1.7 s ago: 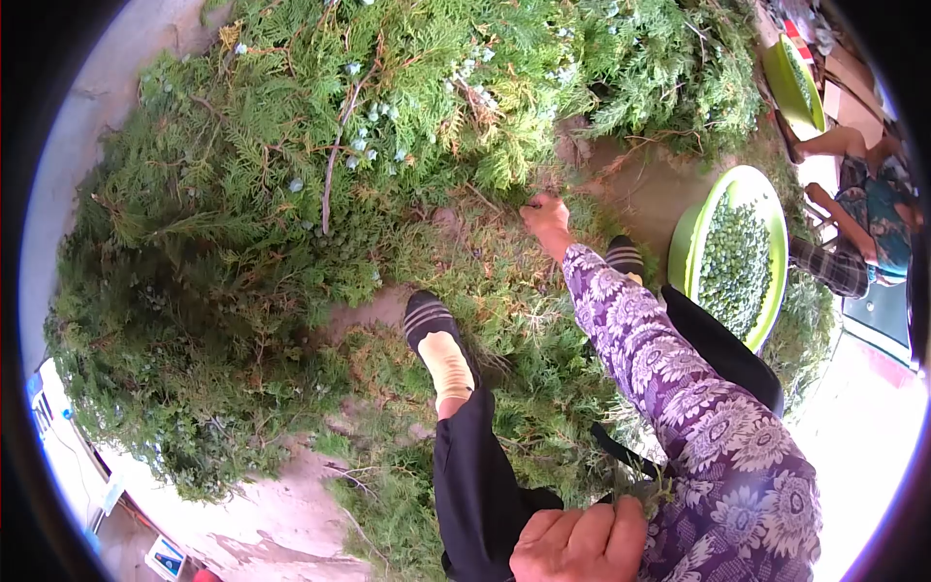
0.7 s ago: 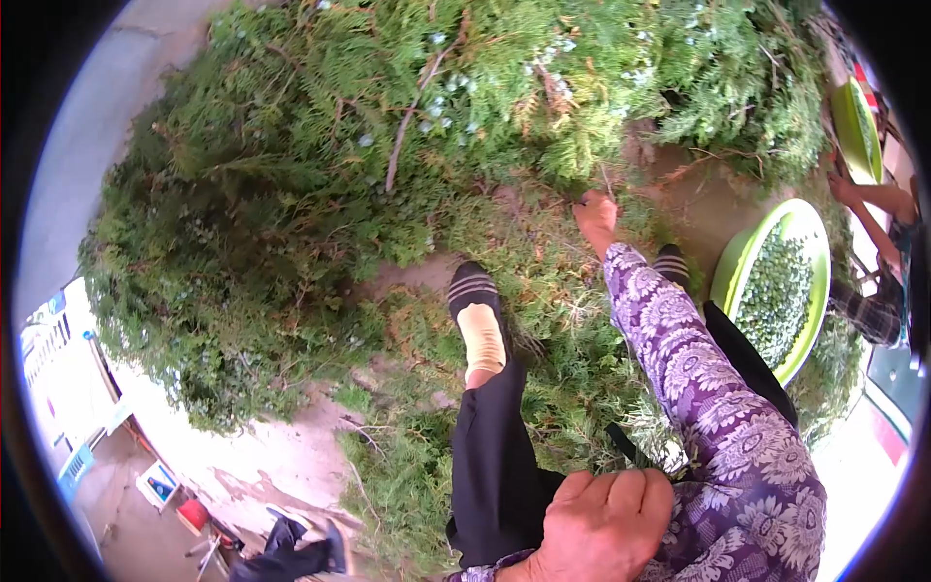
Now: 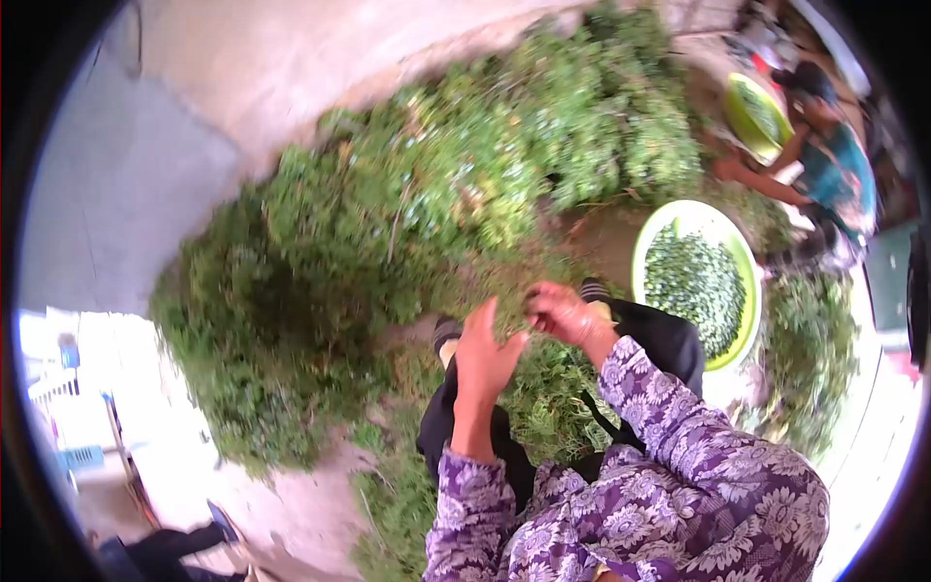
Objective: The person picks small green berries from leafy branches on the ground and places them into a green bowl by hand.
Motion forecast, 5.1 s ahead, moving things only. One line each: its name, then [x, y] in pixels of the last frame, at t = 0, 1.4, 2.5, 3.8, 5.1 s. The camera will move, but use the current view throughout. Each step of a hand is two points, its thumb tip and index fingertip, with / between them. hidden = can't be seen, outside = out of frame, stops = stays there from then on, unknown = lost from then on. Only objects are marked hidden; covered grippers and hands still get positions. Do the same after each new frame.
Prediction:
left hand: [517, 341]/[493, 307] [613, 491]/[611, 452] [393, 459]/[387, 457] [387, 450]/[369, 451] [386, 450]/[387, 458]
right hand: [529, 304]/[524, 299] [740, 283]/[750, 267] [450, 365]/[441, 351] [469, 366]/[461, 359] [380, 447]/[379, 445]

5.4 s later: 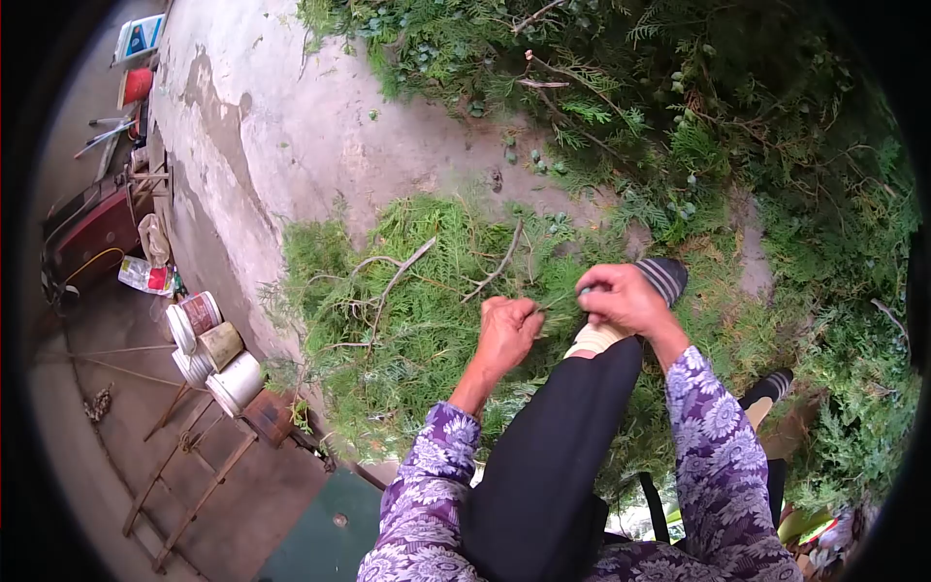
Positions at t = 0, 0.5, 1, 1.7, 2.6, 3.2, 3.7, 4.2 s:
handful of green berries: [586, 292] hidden hidden [616, 252] [601, 272] [594, 265] [587, 286] hidden
thin cypress sprig with berries: hidden [550, 229] [557, 233] [570, 261] [571, 288] [569, 303] [568, 312] [521, 314]
left hand: [536, 320]/[529, 326] [540, 319]/[527, 284] [544, 246]/[537, 238] [557, 279]/[558, 276] [548, 298]/[548, 304] [551, 312]/[550, 321] [554, 311]/[556, 318] [505, 284]/[509, 279]
right hand: [586, 299]/[580, 292] [616, 277]/[614, 285] [617, 273]/[613, 279] [596, 260]/[594, 232] [593, 283]/[583, 270] [593, 262]/[582, 255] [564, 304]/[564, 293] [575, 284]/[564, 280]

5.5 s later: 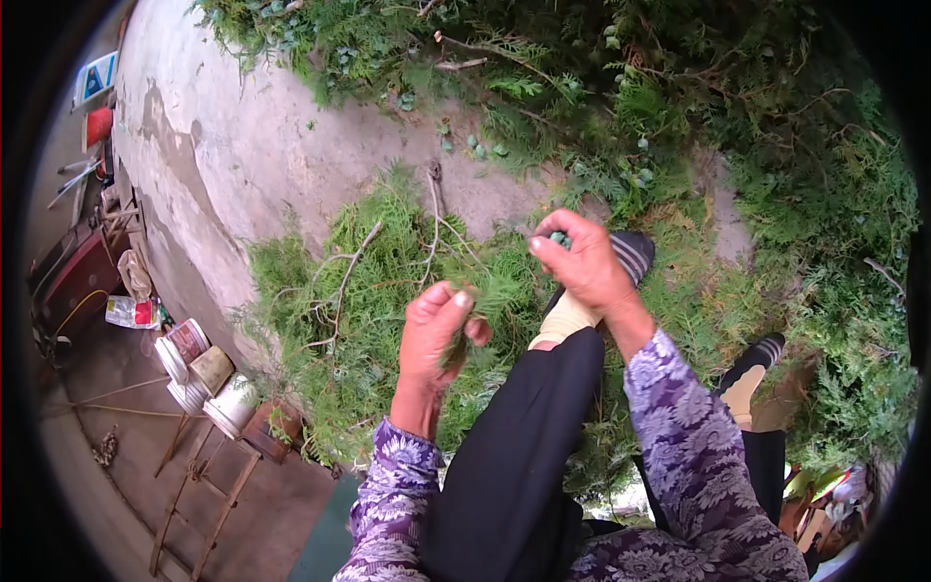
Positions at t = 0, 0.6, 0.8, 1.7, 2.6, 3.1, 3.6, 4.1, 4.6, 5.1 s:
handful of green berries: [559, 239] [585, 246] [590, 247] hidden hidden hidden hidden [566, 250] [559, 254] [555, 238]
small cypress sprig with berries: [489, 148] [489, 148] [506, 153] [529, 227] [533, 259] hidden hidden hidden hidden hidden
left hand: [463, 296]/[470, 293] [492, 174]/[479, 158] [514, 161]/[505, 145] [530, 228]/[535, 215] [530, 239]/[528, 250] [494, 217]/[476, 222] [476, 166]/[470, 147] [493, 184]/[478, 163] [453, 136]/[449, 128] [521, 214]/[517, 196]
right hand: [534, 246]/[536, 243] [566, 252]/[562, 254] [570, 250]/[566, 252] [541, 243]/[551, 220] [541, 287]/[541, 287] [541, 276]/[532, 283] [546, 262]/[538, 271] [567, 225]/[555, 231] [560, 229]/[543, 238] [558, 212]/[547, 212]

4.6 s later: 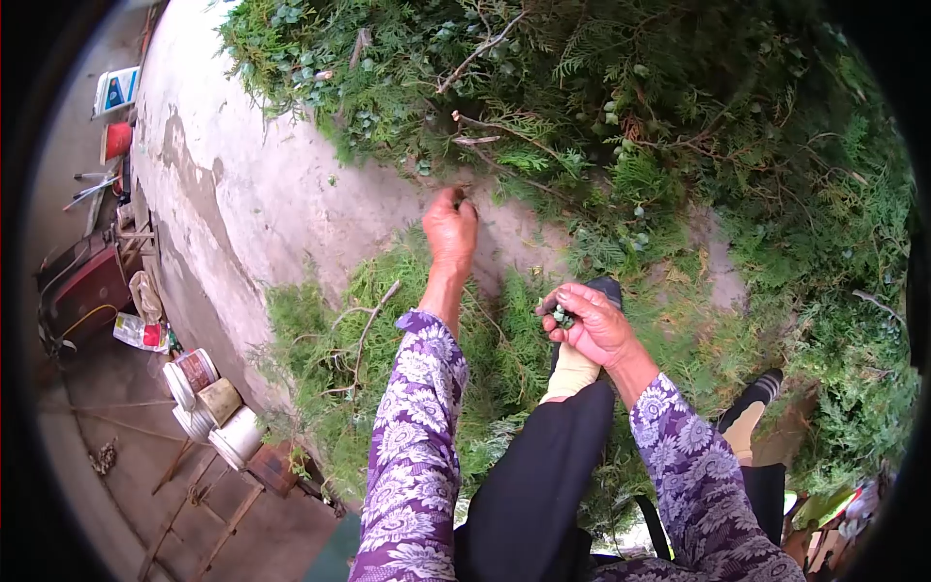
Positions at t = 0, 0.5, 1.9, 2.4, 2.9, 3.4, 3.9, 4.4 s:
handful of green berries: [563, 316] [560, 300] [551, 302] [552, 296] [559, 302] [585, 323] [640, 351] [624, 325]
leafy cypress sprig: hidden hidden hidden hidden hidden [448, 198] [484, 247] [384, 198]
left hand: [467, 202]/[463, 193] [529, 281]/[525, 265] [403, 157]/[389, 150] [442, 172]/[437, 171] [375, 142]/[353, 140] [461, 240]/[460, 233] [463, 271]/[459, 261] [344, 187]/[332, 177]
right hand: [564, 293]/[549, 301] [562, 276]/[552, 276] [547, 273]/[538, 279] [547, 270]/[538, 278] [553, 277]/[544, 285] [580, 298]/[569, 307] [640, 320]/[626, 331] [622, 296]/[609, 310]

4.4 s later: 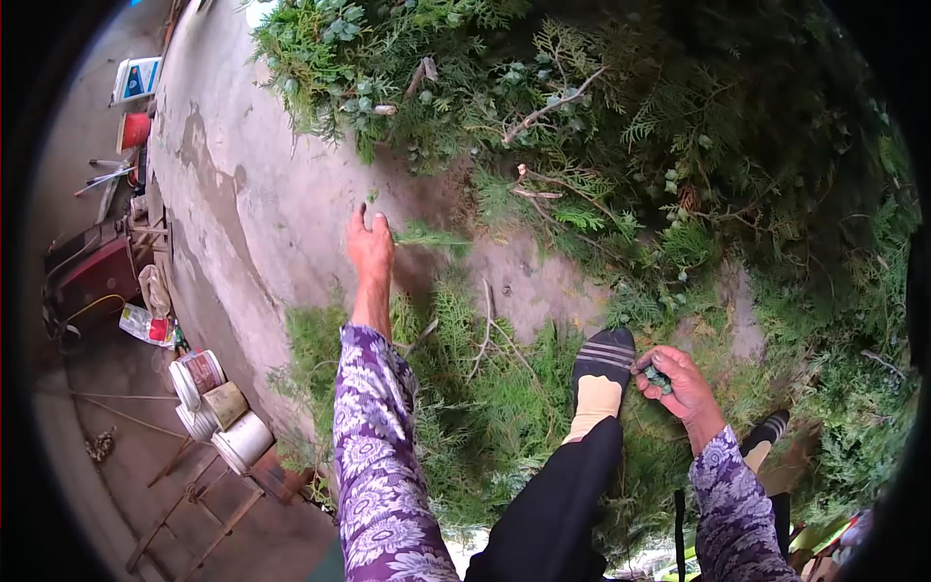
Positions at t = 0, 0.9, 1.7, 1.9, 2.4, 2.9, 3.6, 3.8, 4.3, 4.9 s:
handful of green berries: [658, 380] [653, 383] [649, 380] [652, 382] [650, 380] [648, 378] [658, 370] [656, 365] [630, 345] [651, 397]
left hand: [382, 217]/[369, 205] [394, 246]/[395, 242] [458, 211]/[446, 205] [484, 256]/[483, 253] [471, 211]/[464, 201] [456, 199]/[459, 193] [478, 186]/[477, 181] [474, 204]/[474, 205] [629, 395]/[639, 371] [464, 226]/[450, 225]
right hand: [658, 353]/[644, 364] [652, 358]/[639, 367] [647, 355]/[635, 365] [648, 357]/[637, 366] [646, 356]/[635, 364] [645, 355]/[632, 363] [656, 344]/[643, 354] [656, 342]/[641, 350] [644, 324]/[622, 326] [653, 373]/[637, 382]

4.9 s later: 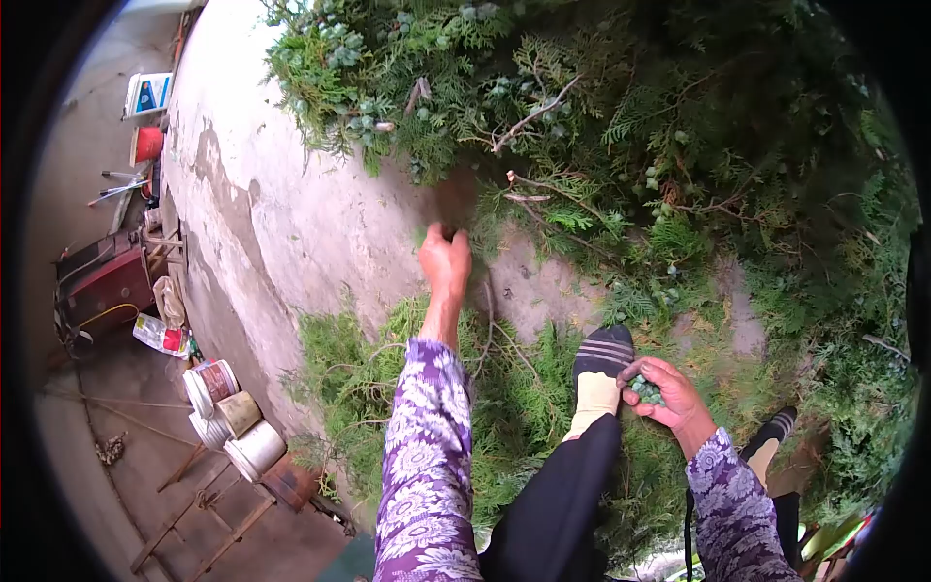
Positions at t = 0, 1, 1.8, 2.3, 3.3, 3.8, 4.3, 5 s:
handful of green berries: [646, 390] outside hidden hidden hidden hidden hidden hidden
leafy cypress sprig: [432, 233] outside hidden hidden hidden hidden hidden hidden
left hand: [464, 232]/[451, 231] outside unknown
right hand: [647, 366]/[632, 376] outside unknown

